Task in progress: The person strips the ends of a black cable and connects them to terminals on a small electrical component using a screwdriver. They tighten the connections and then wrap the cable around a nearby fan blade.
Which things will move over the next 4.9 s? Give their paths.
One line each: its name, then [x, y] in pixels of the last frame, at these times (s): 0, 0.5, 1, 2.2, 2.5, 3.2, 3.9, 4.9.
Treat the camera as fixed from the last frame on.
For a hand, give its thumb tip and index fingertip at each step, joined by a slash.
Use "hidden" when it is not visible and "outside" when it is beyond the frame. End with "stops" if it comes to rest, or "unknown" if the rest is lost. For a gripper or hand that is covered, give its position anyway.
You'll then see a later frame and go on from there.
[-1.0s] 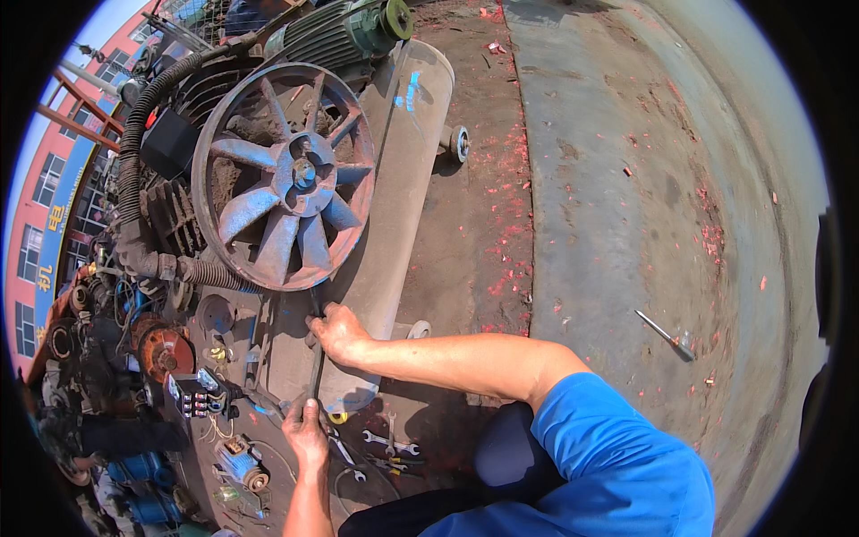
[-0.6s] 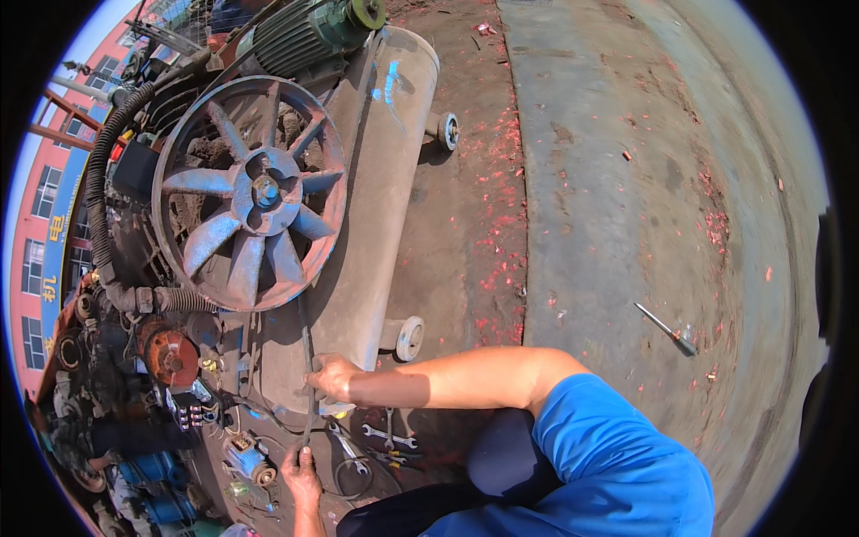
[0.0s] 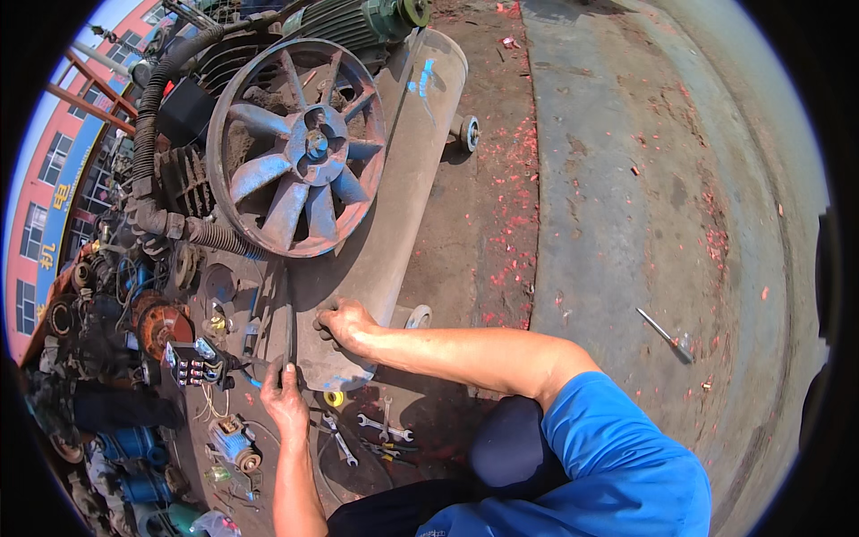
black power cable: [290, 342] [308, 338] [319, 396] [306, 344] [302, 332] [299, 311] [304, 294] [331, 330]
left hand: [291, 368]/[284, 360] [304, 362]/[310, 356] [313, 487]/[320, 487] [302, 374]/[312, 378] [297, 363]/[292, 360] [301, 319]/[295, 315] [309, 294]/[313, 298] [338, 354]/[327, 336]
right hand: [316, 315]/[316, 315] [299, 318]/[302, 320] [304, 304]/[308, 309] [308, 296]/[310, 304] [308, 283]/[309, 301] [309, 286]/[316, 297] [313, 281]/[319, 289] [308, 283]/[316, 284]

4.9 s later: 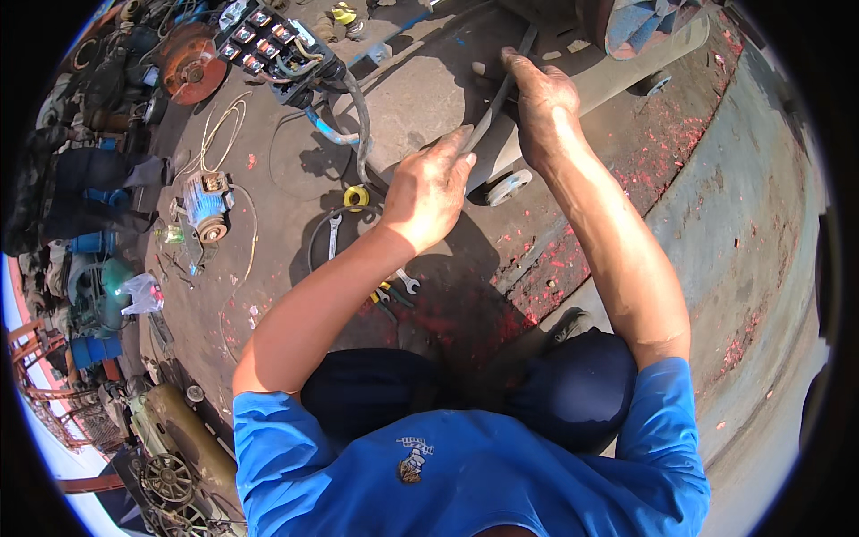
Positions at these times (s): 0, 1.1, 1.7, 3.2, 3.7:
black power cable: [485, 124] [459, 145] [437, 171] [463, 155] [489, 191]
left hand: [475, 155]/[468, 126] [452, 189]/[443, 177] [417, 237]/[425, 227] [482, 184]/[478, 180] [489, 262]/[486, 249]
right hand: [505, 54]/[503, 64] [477, 73]/[469, 92] [477, 65]/[468, 82] [465, 90]/[461, 110] [496, 69]/[489, 82]

